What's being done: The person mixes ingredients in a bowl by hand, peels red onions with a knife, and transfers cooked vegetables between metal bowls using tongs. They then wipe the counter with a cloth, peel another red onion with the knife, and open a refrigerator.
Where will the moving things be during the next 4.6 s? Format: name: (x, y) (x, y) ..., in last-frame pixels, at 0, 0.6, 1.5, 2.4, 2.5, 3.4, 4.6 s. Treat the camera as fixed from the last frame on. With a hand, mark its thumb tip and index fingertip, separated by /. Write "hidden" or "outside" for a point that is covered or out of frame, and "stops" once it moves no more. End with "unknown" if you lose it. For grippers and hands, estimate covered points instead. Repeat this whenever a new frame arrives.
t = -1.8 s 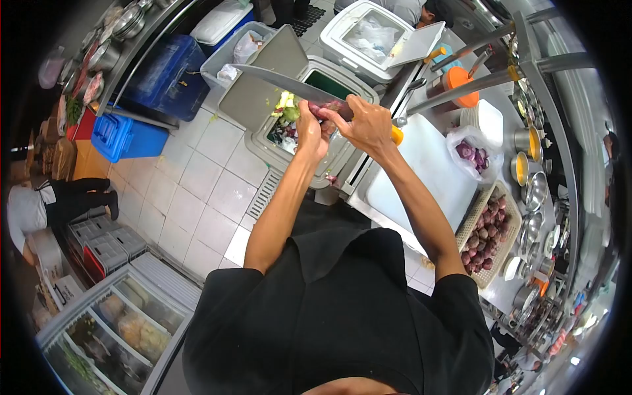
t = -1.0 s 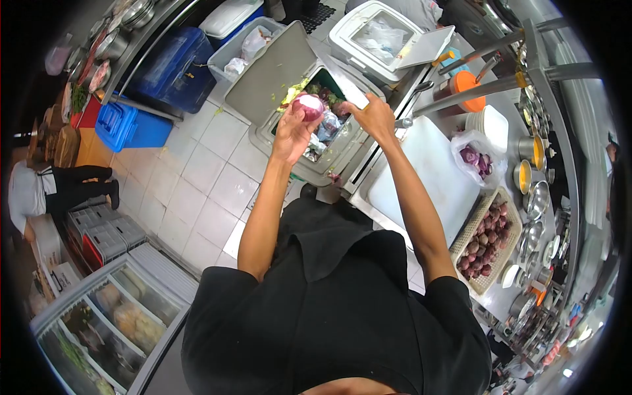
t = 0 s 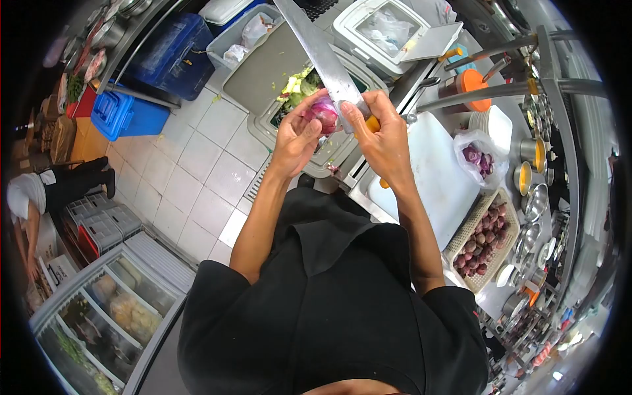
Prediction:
large knife with orange handle: (334, 77) (337, 76) (331, 72) (348, 74) (348, 73) (347, 75) (340, 79)
red onion: (321, 117) (323, 111) (318, 99) (315, 98) (314, 99) (300, 118) (304, 107)
left hand: (317, 119)/(326, 90) (331, 123)/(325, 86) (333, 113)/(318, 80) (331, 111)/(312, 83) (327, 110)/(306, 84) (329, 147)/(291, 103) (323, 125)/(298, 89)
right hand: (346, 103)/(360, 106) (342, 106)/(357, 103) (334, 105)/(354, 104) (343, 99)/(355, 101) (343, 96)/(354, 98) (361, 85)/(348, 87) (326, 121)/(334, 101)

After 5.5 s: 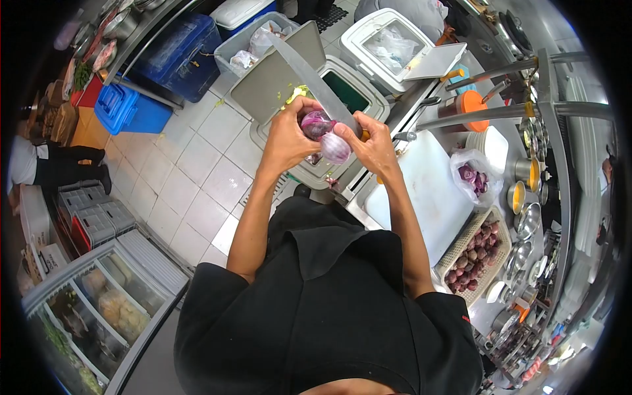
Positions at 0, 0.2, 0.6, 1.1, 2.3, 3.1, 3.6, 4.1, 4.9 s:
large knife with orange handle: (326, 97) (334, 95) (333, 94) (330, 97) (306, 103) (326, 79) (311, 90) (307, 97) (323, 91)
red onion: (315, 124) (321, 130) (319, 127) (306, 116) (300, 125) (296, 115) (306, 121) (302, 117) (280, 134)
left hand: (335, 140)/(320, 106) (328, 124)/(324, 108) (301, 100)/(330, 115) (281, 94)/(312, 107) (287, 104)/(303, 110) (274, 100)/(295, 101) (286, 98)/(304, 105) (275, 97)/(300, 97) (255, 117)/(287, 119)
right hand: (334, 126)/(347, 130) (340, 119)/(350, 132) (337, 119)/(350, 130) (335, 128)/(353, 135) (304, 134)/(338, 129) (312, 118)/(350, 111) (317, 110)/(342, 120) (314, 125)/(333, 134) (331, 99)/(344, 110)

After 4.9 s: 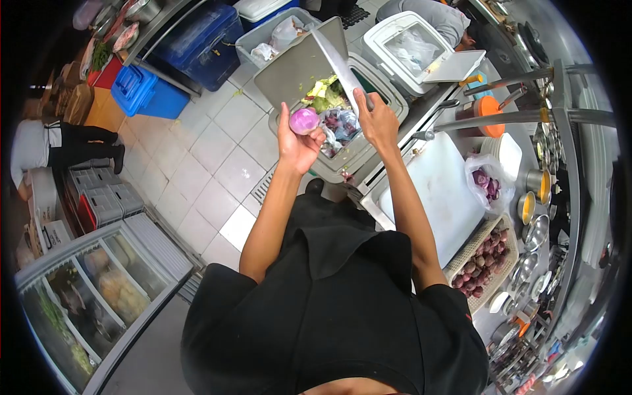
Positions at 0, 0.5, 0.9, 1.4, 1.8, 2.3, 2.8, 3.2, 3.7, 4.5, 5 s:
large knife with orange handle: (348, 82) (333, 97) (332, 95) (395, 123) (420, 191) (445, 214) (438, 225) (436, 209) (367, 78) (364, 57) (369, 48)
red onion: (303, 120) (329, 124) (332, 122) (351, 86) (498, 190) hidden hidden hidden hidden hidden hidden
red onion: hidden hidden hidden hidden hidden hidden hidden (495, 196) (347, 99) (364, 85) (362, 71)
left hand: (279, 102)/(311, 106) (313, 96)/(337, 112) (318, 91)/(340, 103) (343, 77)/(351, 71) (498, 201)/(506, 185) (504, 208)/(510, 205) (499, 250)/(506, 249) (494, 202)/(499, 196) (341, 79)/(358, 89) (363, 62)/(366, 78) (357, 52)/(373, 68)
right hand: (355, 90)/(366, 103) (348, 111)/(360, 125) (352, 112)/(364, 125) (409, 143)/(406, 156) (425, 208)/(417, 211) (442, 234)/(432, 230) (442, 225)/(431, 224) (435, 218)/(427, 230) (349, 103)/(382, 117) (358, 80)/(390, 92) (368, 68)/(394, 81)

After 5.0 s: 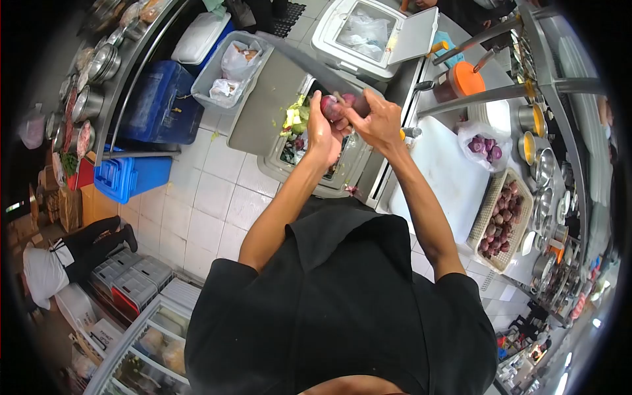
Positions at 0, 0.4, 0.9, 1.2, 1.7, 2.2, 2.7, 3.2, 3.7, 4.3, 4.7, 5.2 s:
large knife with orange handle: (330, 81) (312, 102) (342, 83) (324, 84) (316, 90) (323, 87) (328, 73) (323, 76) (315, 74) (330, 85) (341, 76) (326, 90)
red onion: (332, 108) (318, 92) (309, 103) (309, 109) (310, 110) (316, 107) (332, 98) (339, 102) (325, 98) (301, 94) (300, 108) (312, 110)
left hand: (318, 88)/(341, 100) (304, 82)/(323, 83) (297, 97)/(312, 97) (298, 101)/(317, 99) (287, 99)/(309, 103) (300, 96)/(317, 101) (317, 79)/(336, 92) (336, 75)/(346, 96) (308, 76)/(328, 83) (269, 85)/(308, 80) (281, 105)/(305, 99) (298, 110)/(314, 99)
right hand: (337, 105)/(367, 107) (325, 120)/(357, 116) (346, 98)/(366, 108) (318, 114)/(354, 111) (306, 123)/(348, 119) (315, 115)/(355, 114) (327, 101)/(359, 103) (337, 105)/(357, 96) (326, 96)/(363, 96) (336, 114)/(365, 117) (349, 89)/(362, 101) (333, 99)/(339, 114)

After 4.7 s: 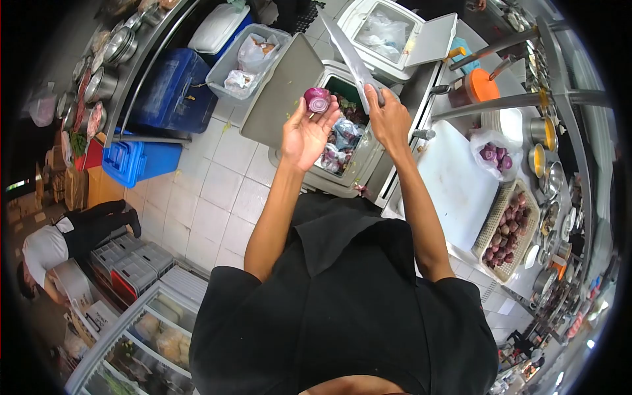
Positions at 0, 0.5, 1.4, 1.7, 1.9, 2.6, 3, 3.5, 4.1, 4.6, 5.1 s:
large knife with orange handle: (359, 72) (345, 83) (349, 78) (354, 78) (347, 77) (337, 80) (369, 79) (348, 74) (337, 74) stops
red onion: (317, 100) (330, 102) (333, 101) (334, 102) (334, 103) (323, 99) (329, 110) (317, 99) (326, 101) stops
left hand: (299, 96)/(323, 91) (315, 101)/(333, 92) (331, 106)/(332, 86) (333, 106)/(328, 84) (339, 111)/(331, 84) (329, 106)/(321, 80) (330, 115)/(333, 92) (310, 106)/(316, 80) (317, 107)/(327, 81) (322, 110)/(327, 82) (321, 114)/(325, 85)
right hand: (367, 85)/(378, 99) (352, 92)/(356, 108) (346, 99)/(362, 115) (345, 103)/(369, 114) (340, 106)/(365, 112) (344, 114)/(359, 120) (361, 98)/(366, 112) (359, 89)/(367, 111) (349, 87)/(355, 108) (349, 88)/(360, 110) (346, 91)/(360, 113)

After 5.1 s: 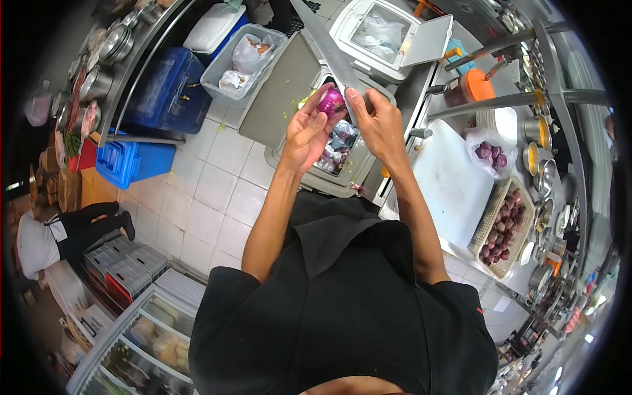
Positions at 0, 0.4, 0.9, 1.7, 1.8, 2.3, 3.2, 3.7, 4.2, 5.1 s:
large knife with orange handle: (342, 72) (334, 74) (350, 86) (353, 88) (350, 89) (346, 90) (339, 88) (342, 87) stops
red onion: (331, 102) (325, 104) (313, 105) (323, 117) (331, 119) (338, 119) (331, 116) (332, 115) stops
left hand: (326, 110)/(328, 82) (321, 113)/(325, 85) (305, 107)/(312, 86) (320, 123)/(322, 99) (329, 126)/(331, 100) (339, 129)/(341, 99) (333, 124)/(333, 94) (335, 122)/(336, 95) (334, 119)/(333, 92) (341, 120)/(338, 90)
right hand: (350, 88)/(362, 110) (339, 98)/(358, 113) (344, 115)/(365, 119) (365, 102)/(365, 117) (361, 106)/(366, 117) (358, 106)/(367, 111) (351, 104)/(362, 110) (350, 108)/(361, 110) (354, 101)/(361, 104) (353, 104)/(362, 104)

